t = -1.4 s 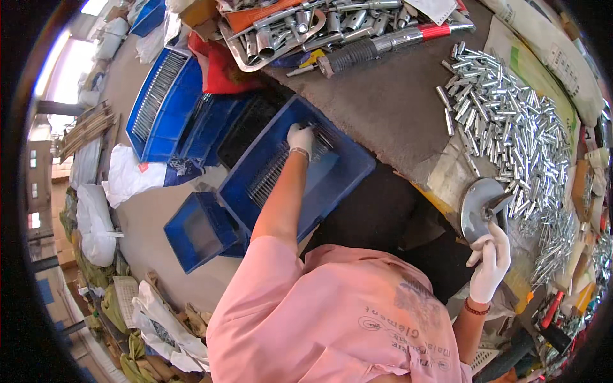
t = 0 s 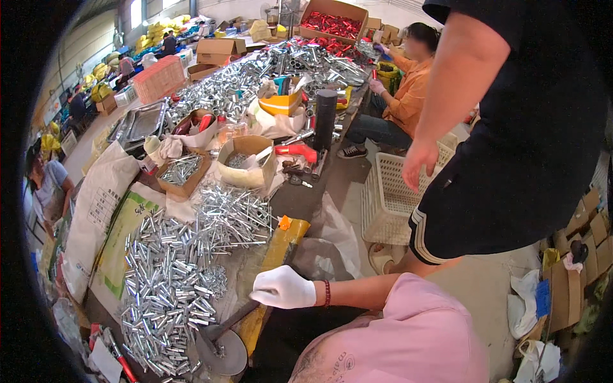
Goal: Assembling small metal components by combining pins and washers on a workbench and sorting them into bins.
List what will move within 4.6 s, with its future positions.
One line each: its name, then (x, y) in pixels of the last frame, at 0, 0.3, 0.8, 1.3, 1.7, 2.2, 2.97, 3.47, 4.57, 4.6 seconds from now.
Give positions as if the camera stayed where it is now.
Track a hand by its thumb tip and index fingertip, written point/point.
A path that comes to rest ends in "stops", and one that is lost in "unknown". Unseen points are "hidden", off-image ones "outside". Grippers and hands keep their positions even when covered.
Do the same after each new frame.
short silver metal sleeve: hidden hidden hidden hidden hidden hidden hidden (201, 362) (233, 358) (233, 357)
left hand: outside outside outside outside outside outside outside (204, 363)/(200, 364) (237, 362)/(231, 362) (237, 362)/(231, 362)
right hand: (254, 297)/(259, 294) (241, 307)/(250, 303) (237, 308)/(240, 301) (239, 305)/(243, 301) (238, 305)/(243, 301) (239, 305)/(250, 302) (256, 235)/(246, 228) (241, 334)/(239, 333) (245, 337)/(243, 339) (245, 337)/(242, 340)

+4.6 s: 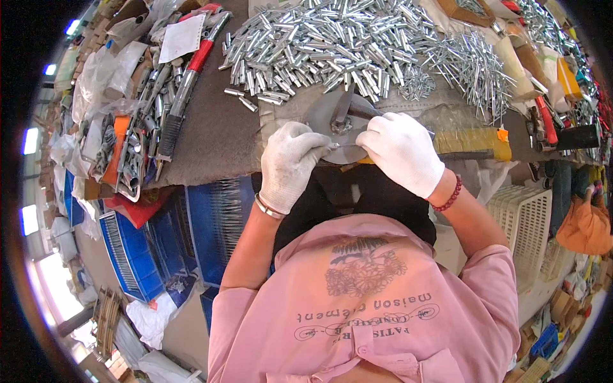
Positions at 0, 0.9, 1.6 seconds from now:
thin metal pin: (350, 145) (361, 144) (363, 143)
right hand: (371, 148)/(365, 145) (431, 104)/(427, 99) (394, 113)/(392, 110)

